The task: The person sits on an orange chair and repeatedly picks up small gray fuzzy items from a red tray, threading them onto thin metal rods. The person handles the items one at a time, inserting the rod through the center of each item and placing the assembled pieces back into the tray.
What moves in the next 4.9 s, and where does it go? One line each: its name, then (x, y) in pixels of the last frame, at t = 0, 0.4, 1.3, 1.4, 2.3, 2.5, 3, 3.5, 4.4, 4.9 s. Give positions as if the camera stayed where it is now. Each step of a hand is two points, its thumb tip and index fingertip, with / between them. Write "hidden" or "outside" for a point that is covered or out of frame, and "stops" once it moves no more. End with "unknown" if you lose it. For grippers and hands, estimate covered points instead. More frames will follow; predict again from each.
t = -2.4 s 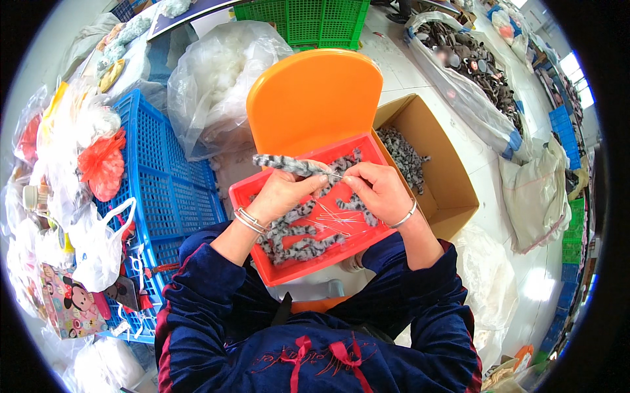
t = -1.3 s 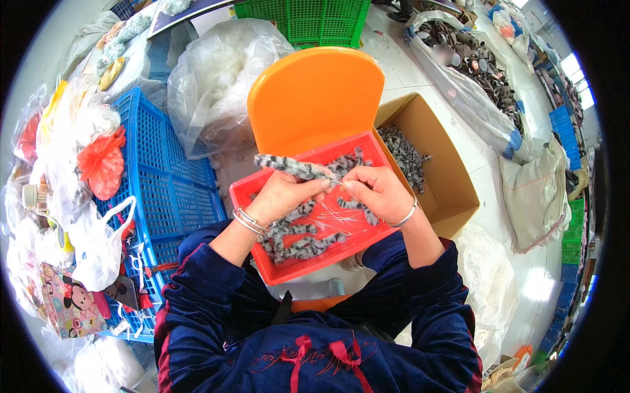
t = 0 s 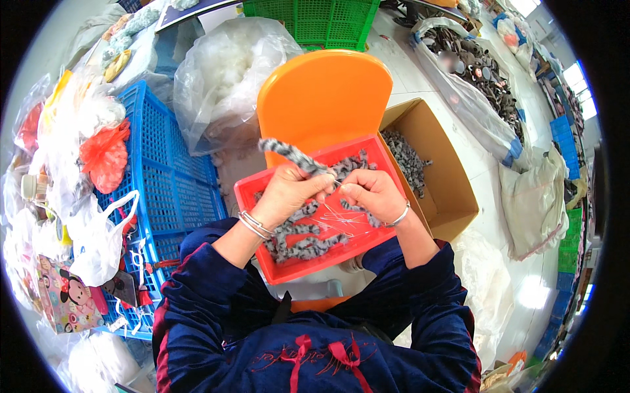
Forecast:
gray striped plush tail: (300, 159) (308, 161) (297, 153) (298, 153) (304, 159) (305, 159) (330, 172) (313, 148) (313, 158) (320, 166)
left hand: (325, 176)/(328, 177) (331, 177)/(326, 191) (324, 166)/(323, 174) (325, 166)/(323, 175) (335, 175)/(339, 175) (336, 173)/(337, 174) (335, 182)/(328, 182) (333, 167)/(341, 175) (334, 158)/(339, 158) (329, 160)/(338, 155)
right hand: (345, 187)/(346, 195) (344, 188)/(343, 195) (347, 179)/(346, 186) (347, 180)/(346, 186) (349, 176)/(349, 181) (349, 176)/(349, 181) (343, 178)/(351, 182) (352, 155)/(331, 174) (354, 158)/(347, 183) (363, 154)/(358, 180)

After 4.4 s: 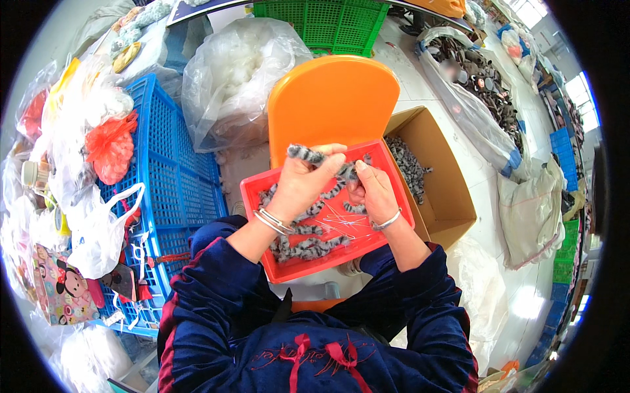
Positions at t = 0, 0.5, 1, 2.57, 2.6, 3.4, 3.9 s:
gray striped plush tail: (321, 160) (327, 168) (436, 134) hidden hidden hidden hidden
gray striped plush tail: hidden hidden hidden (332, 167) (331, 163) (302, 157) (307, 156)
thin metal rod: hidden hidden hidden hidden hidden (350, 164) (346, 176)
left hand: (342, 161)/(346, 161) (337, 162)/(345, 158) (337, 183)/(337, 173) (317, 163)/(324, 165) (324, 166)/(331, 165) (326, 169)/(330, 163) (329, 176)/(331, 175)
right hand: (360, 162)/(352, 185) (369, 158)/(363, 183) (459, 147)/(453, 164) (364, 178)/(364, 177) (361, 178)/(362, 177) (362, 174)/(360, 173) (358, 183)/(360, 183)

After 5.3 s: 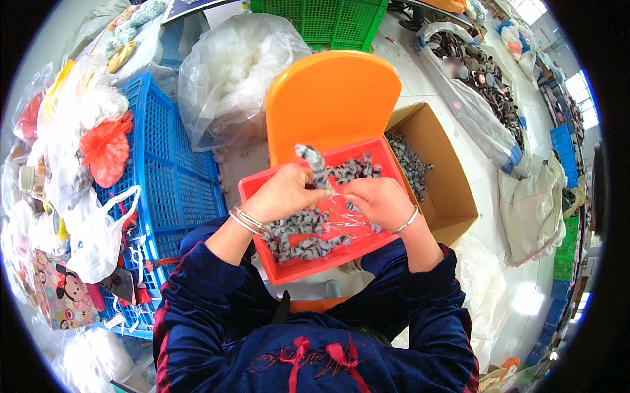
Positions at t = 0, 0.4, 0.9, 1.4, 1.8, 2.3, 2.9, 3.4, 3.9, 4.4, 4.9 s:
gray striped plush tail: (317, 165) (310, 154) (317, 140) (322, 139) (320, 153) (309, 148) (315, 155) (308, 161) (308, 166) stops
left hand: (331, 194)/(316, 201) (329, 186)/(322, 193) (328, 178)/(328, 178) (324, 175)/(318, 185) (330, 188)/(323, 195) (326, 177)/(320, 186) (333, 186)/(326, 195) (328, 167)/(326, 170) (336, 175)/(337, 175) (341, 183)/(340, 176) (342, 179)/(338, 175)
right hand: (350, 196)/(352, 194) (347, 192)/(347, 194) (342, 185)/(342, 182) (346, 182)/(346, 182) (343, 184)/(342, 184) (349, 181)/(349, 182) (346, 185)/(346, 188) (349, 186)/(350, 187) (350, 181)/(348, 184) (351, 181)/(349, 187) (352, 180)/(355, 186)

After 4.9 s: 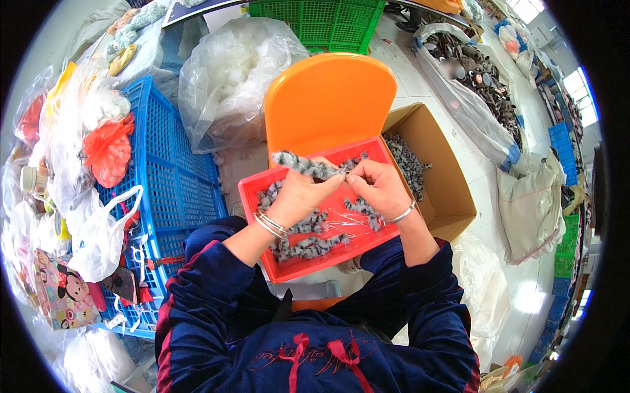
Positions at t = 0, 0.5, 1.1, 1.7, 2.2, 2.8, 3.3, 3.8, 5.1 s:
gray striped plush tail: hidden hidden hidden hidden hidden hidden (317, 184) (311, 154) (303, 163)
left hand: (341, 179)/(337, 174) (332, 161)/(343, 165) (334, 161)/(348, 163) (343, 169)/(354, 167) (329, 191)/(329, 181) (324, 185)/(323, 183) (295, 171)/(304, 171) (325, 172)/(330, 169) (328, 178)/(330, 172)
right hand: (350, 179)/(353, 185) (361, 160)/(350, 175) (355, 166)/(336, 174) (363, 162)/(350, 167) (367, 182)/(372, 186) (337, 212)/(341, 210) (347, 175)/(340, 178) (340, 182)/(337, 181) (355, 180)/(353, 176)

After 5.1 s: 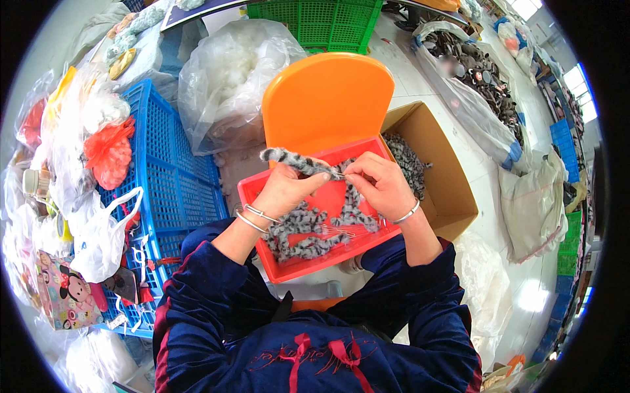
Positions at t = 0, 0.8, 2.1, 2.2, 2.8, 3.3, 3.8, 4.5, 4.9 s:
gray striped plush tail: (301, 163) (285, 147) (302, 159) (302, 159) (302, 161) (300, 163) (309, 165) hidden hidden
left hand: (326, 177)/(328, 171) (317, 164)/(316, 169) (332, 170)/(332, 177) (330, 168)/(332, 175) (327, 158)/(342, 160) (329, 159)/(345, 157) (343, 164)/(353, 156) (332, 190)/(331, 179) (316, 185)/(316, 181)
right hand: (353, 179)/(351, 175) (361, 174)/(359, 178) (343, 178)/(343, 181) (343, 178)/(345, 182) (349, 163)/(331, 170) (344, 164)/(337, 181) (352, 162)/(351, 182) (333, 233)/(339, 226) (341, 218)/(344, 215)

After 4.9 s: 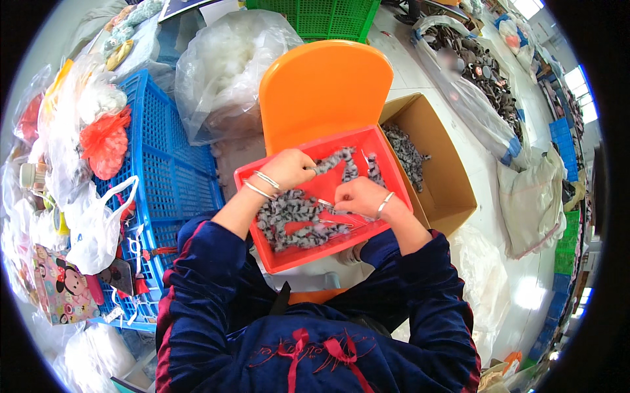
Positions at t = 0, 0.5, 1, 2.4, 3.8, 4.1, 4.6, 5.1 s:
gray striped plush tail: (331, 162) (317, 161) (319, 148) (297, 154) (293, 158) (289, 157) (282, 154) (292, 161)
thin metal rod: (328, 204) hidden hidden hidden (377, 146) (372, 146) (333, 168) hidden
left hand: (312, 174)/(313, 171) (282, 165)/(292, 161) (294, 151)/(302, 141) (328, 162)/(328, 160) (321, 162)/(329, 153) (318, 159)/(325, 151) (314, 152)/(318, 149) (315, 148)/(332, 149)
right hand: (338, 208)/(341, 204) (351, 170)/(347, 152) (347, 159)/(348, 159) (338, 163)/(336, 163) (386, 141)/(375, 137) (380, 146)/(368, 144) (363, 182)/(343, 174) (334, 169)/(331, 171)

